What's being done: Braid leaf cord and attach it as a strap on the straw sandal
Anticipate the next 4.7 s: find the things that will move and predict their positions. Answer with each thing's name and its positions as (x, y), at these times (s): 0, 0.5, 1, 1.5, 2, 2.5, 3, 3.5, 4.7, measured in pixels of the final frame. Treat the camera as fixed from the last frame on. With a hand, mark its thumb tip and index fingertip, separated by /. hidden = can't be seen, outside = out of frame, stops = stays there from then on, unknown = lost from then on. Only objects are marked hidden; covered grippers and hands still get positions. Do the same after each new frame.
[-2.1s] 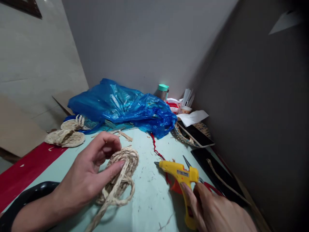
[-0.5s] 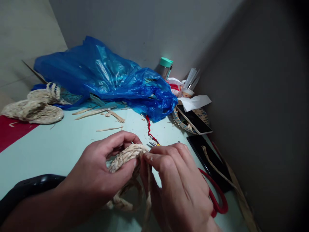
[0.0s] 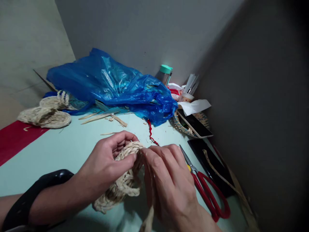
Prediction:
woven straw sandal with braided strap: (120, 179) (120, 180) (122, 180) (126, 179) (122, 179) (118, 168) (120, 172) stops
left hand: (139, 152)/(140, 147) (138, 152)/(139, 146) (139, 151)/(138, 145) (138, 153)/(140, 149) (142, 148)/(140, 144) (135, 138)/(132, 134) (125, 139)/(125, 128) (132, 159)/(129, 161) (126, 162)/(123, 161)
right hand: (149, 164)/(142, 154) (146, 168)/(142, 154) (153, 165)/(144, 151) (151, 167)/(144, 156) (148, 160)/(141, 147) (147, 161)/(142, 147) (137, 158)/(133, 155) (137, 162)/(135, 161) (137, 160)/(136, 153)

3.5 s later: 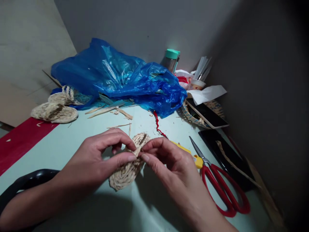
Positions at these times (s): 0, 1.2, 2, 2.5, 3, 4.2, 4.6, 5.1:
woven straw sandal with braided strap: (129, 165) (128, 165) (128, 165) (127, 165) (125, 167) (130, 165) (130, 172) (130, 173)
left hand: (138, 151)/(136, 154) (133, 154)/(130, 154) (129, 152)/(137, 145) (129, 146)/(132, 148) (134, 151)/(135, 154) (137, 164)/(140, 164) (139, 165)/(142, 166) (138, 157)/(136, 161)
right hand: (145, 155)/(142, 153) (144, 153)/(142, 146) (143, 156)/(139, 142) (144, 156)/(137, 147) (146, 163)/(136, 149) (145, 157)/(147, 146) (148, 156)/(149, 150) (149, 153)/(157, 150)

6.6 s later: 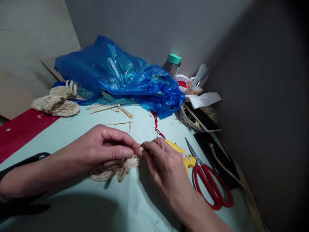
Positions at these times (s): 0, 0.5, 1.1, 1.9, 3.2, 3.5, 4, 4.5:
woven straw sandal with braided strap: (117, 167) (115, 168) (121, 168) (117, 172) (117, 177) (117, 177) (118, 174) (115, 171)
red-handled scissors: (203, 169) (203, 169) (203, 169) (202, 170) (174, 183) (178, 187) (212, 183) (212, 170)
left hand: (136, 152)/(139, 156) (136, 153)/(138, 151) (134, 156)/(149, 156) (155, 135)/(156, 140) (156, 151)/(159, 153) (156, 152)/(159, 160) (157, 146)/(156, 156) (148, 139)/(151, 144)
right hand: (146, 152)/(139, 155) (133, 168)/(132, 175) (132, 173)/(137, 178) (216, 186)/(212, 178) (161, 198)/(165, 169) (177, 187)/(171, 183) (198, 176)/(194, 169) (215, 175)/(214, 163)

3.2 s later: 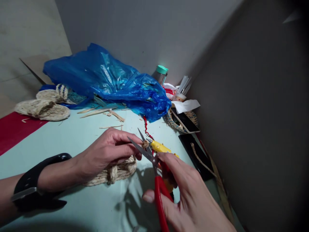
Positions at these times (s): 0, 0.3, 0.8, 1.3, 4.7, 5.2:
woven straw sandal with braided strap: (109, 173) (109, 173) (110, 171) (107, 169) (77, 166) (78, 164)
red-handled scissors: (158, 175) (159, 176) (185, 172) (190, 165) (156, 141) (156, 141)
left hand: (143, 149)/(146, 151) (143, 151)/(146, 157) (144, 145)/(144, 154) (137, 140)/(140, 144) (117, 127)/(118, 131) (117, 127)/(117, 132)
right hand: (147, 190)/(151, 166) (160, 178)/(155, 175) (178, 169)/(176, 164) (194, 169)/(194, 160) unknown

